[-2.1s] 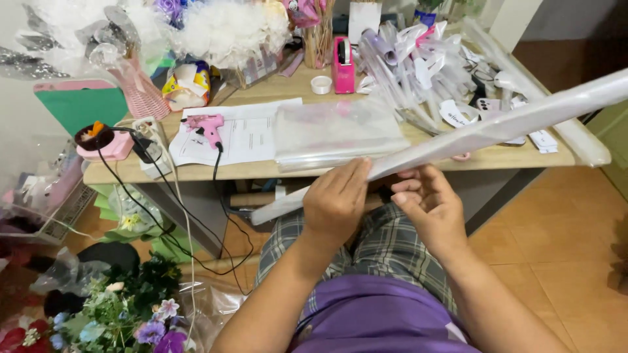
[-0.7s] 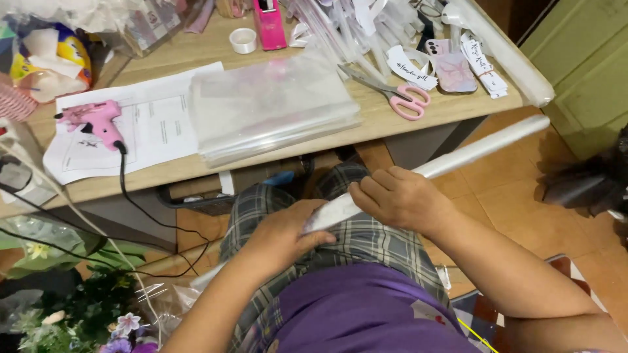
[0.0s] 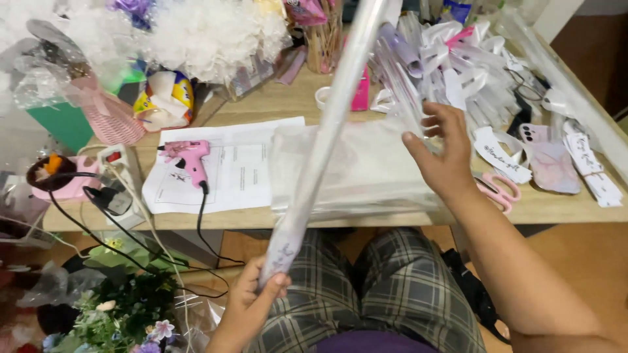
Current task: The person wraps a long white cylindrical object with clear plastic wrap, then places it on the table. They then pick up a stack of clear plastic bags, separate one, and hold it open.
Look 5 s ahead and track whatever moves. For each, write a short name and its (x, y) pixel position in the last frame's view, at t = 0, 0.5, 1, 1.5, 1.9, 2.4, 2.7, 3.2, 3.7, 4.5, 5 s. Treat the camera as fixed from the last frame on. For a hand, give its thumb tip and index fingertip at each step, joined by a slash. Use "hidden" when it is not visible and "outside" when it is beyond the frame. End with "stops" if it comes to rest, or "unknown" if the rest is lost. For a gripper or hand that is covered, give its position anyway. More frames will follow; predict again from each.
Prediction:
long roll of clear plastic wrap: (312, 172) (229, 181) (306, 154) (306, 160) (314, 157) (307, 153) (307, 152) (297, 154) (305, 160) (420, 171) (379, 177)
pink tape dispenser: (359, 90) (347, 74) (350, 91) (351, 93) (338, 88) (333, 94) (333, 92) stops
small piece of clear tape: hidden hidden hidden hidden hidden hidden hidden hidden (391, 109) (437, 220) (397, 221)
left hand: (283, 279)/(285, 260) (232, 289)/(230, 287) (274, 258)/(277, 255) (275, 259)/(278, 254) (282, 258)/(283, 254) (279, 254)/(281, 250) (279, 253)/(281, 248) (275, 259)/(277, 255) (294, 238)/(294, 231) (404, 213)/(401, 212) (385, 220)/(373, 209)
right hand: (408, 135)/(425, 106) (342, 89)/(365, 55) (369, 83)/(380, 94) (371, 86)/(373, 94) (371, 83)/(372, 88) (371, 90)/(372, 93) (372, 92)/(372, 95) (373, 103)/(372, 105) (401, 94)/(403, 92) (448, 225)/(475, 174) (416, 217)/(425, 178)

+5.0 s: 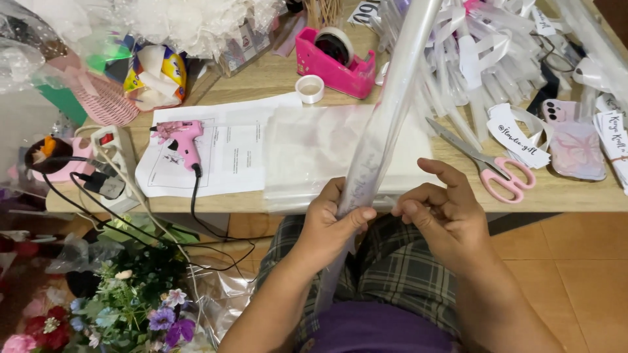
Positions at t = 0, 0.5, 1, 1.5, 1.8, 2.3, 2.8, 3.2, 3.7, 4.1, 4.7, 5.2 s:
long roll of clear plastic wrap: (371, 159) (364, 168) (367, 174) (366, 180) (378, 171) (533, 173) (606, 204) (564, 237) (455, 253) (392, 228) (544, 141) (523, 122)
small piece of clear tape: (387, 208) (369, 207) (367, 209) (366, 203) hidden hidden hidden hidden hidden hidden hidden hidden
left hand: (375, 206)/(364, 193) (360, 204)/(360, 198) (361, 213)/(367, 210) (379, 236)/(366, 203) (365, 232)/(365, 208) (398, 280)/(403, 261) (423, 293)/(420, 246) (385, 286)/(382, 254) (325, 265)/(326, 232) (357, 205)/(377, 199) (349, 201)/(347, 196) (340, 209)/(340, 198)
right hand: (408, 204)/(420, 162) (381, 209)/(403, 159) (376, 214)/(400, 165) (375, 207)/(408, 167) (370, 209)/(401, 158) (474, 198)/(469, 192) (532, 215)/(532, 211) (616, 212)/outside outside outside outside (600, 246)/(607, 211)

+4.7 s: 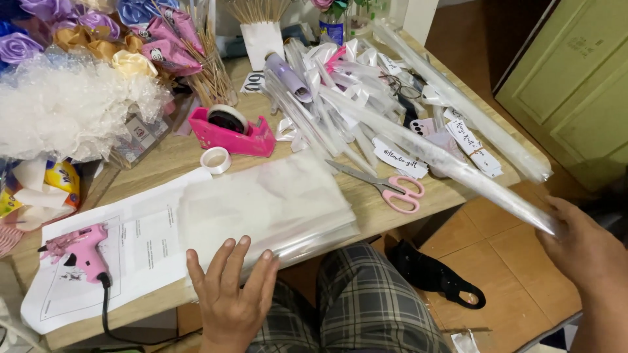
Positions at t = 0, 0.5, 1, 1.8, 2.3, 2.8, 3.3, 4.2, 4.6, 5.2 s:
long roll of clear plastic wrap: (427, 152) (402, 144) (416, 149) (463, 90) (448, 85) (443, 82) (381, 88) (381, 88) (381, 88) hidden
left hand: (277, 259)/(268, 256) (271, 269)/(264, 260) (275, 268)/(268, 257) (268, 270)/(260, 258) (256, 275)/(245, 263) (262, 274)/(254, 260) (256, 284)/(247, 263) (216, 289)/(190, 270) (210, 289)/(170, 273) (205, 300)/(162, 281)
right hand: (542, 233)/(551, 199) (493, 226)/(487, 195) (527, 230)/(518, 203) (539, 152)/(537, 136) (502, 128)/(501, 114) (488, 125)/(490, 114) (448, 150)/(449, 133) (361, 210)/(376, 181) (382, 200)/(394, 170) (354, 224)/(359, 197)

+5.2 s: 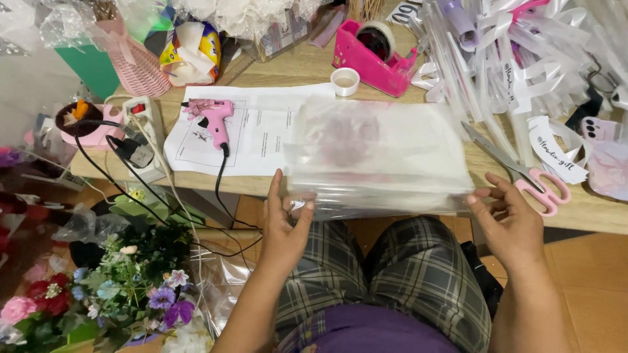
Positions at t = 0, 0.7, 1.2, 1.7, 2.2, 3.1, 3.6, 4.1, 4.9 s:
clear plastic bag: (378, 162) (382, 171) (389, 179) (388, 180) (391, 180) (393, 179) stops
left hand: (310, 203)/(277, 171) (300, 214)/(259, 176) (300, 217)/(300, 204) (301, 218)/(303, 212) (305, 219)/(302, 215) (301, 209)/(298, 207) (295, 204)/(299, 199) (299, 207)/(299, 193) (302, 206)/(281, 174)
right hand: (472, 199)/(487, 175) (490, 209)/(502, 181) (501, 220)/(512, 186) (501, 221)/(504, 206) (504, 216)/(508, 208) (508, 214)/(512, 212) (508, 210)/(510, 211) (505, 207)/(508, 205) (505, 202)/(506, 205)

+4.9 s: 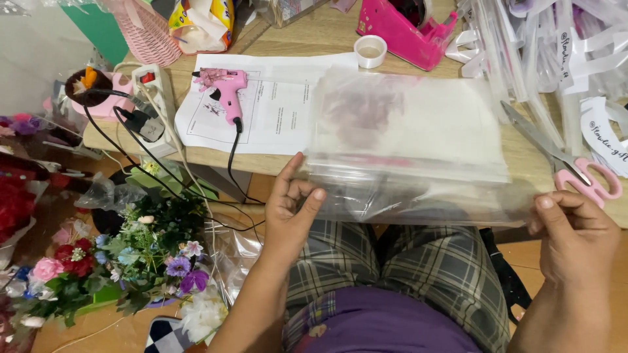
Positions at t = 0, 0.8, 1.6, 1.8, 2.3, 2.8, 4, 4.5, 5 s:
left hand: (320, 192)/(298, 155) (311, 191)/(317, 183) (315, 193)/(316, 187) (318, 194)/(316, 193) (313, 189)/(314, 173) (317, 190)/(320, 183) (313, 193)/(313, 191) (328, 213)/(333, 213) (328, 204)/(320, 170)
right hand: (544, 195)/(545, 198) (541, 205)/(543, 207) (544, 206)/(546, 206) (542, 206)/(544, 205) (537, 205)/(539, 205) (535, 206)/(537, 204) (539, 208)/(539, 207) (508, 236)/(513, 221) (539, 211)/(546, 208)

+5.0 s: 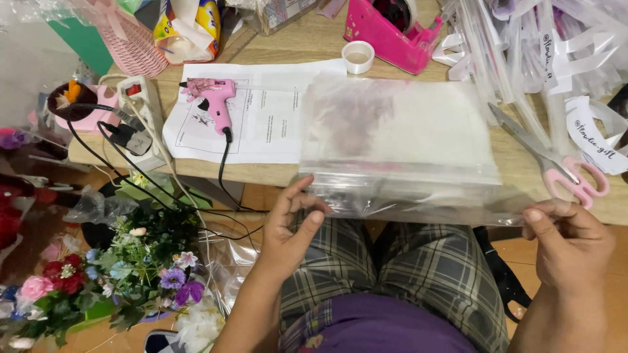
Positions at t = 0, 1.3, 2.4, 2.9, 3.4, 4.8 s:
clear plastic bag: (410, 167) (409, 165) (416, 158) (419, 167) (420, 174) (423, 212)
left hand: (319, 214)/(310, 179) (317, 203)/(317, 185) (329, 181)/(336, 163) (328, 169)/(335, 154) (327, 179)/(335, 166) (317, 251)/(318, 238)
right hand: (529, 211)/(536, 208) (523, 204)/(529, 201) (543, 213)/(544, 210) (530, 215)/(535, 204) (560, 224)/(540, 212) (563, 252)/(580, 233)

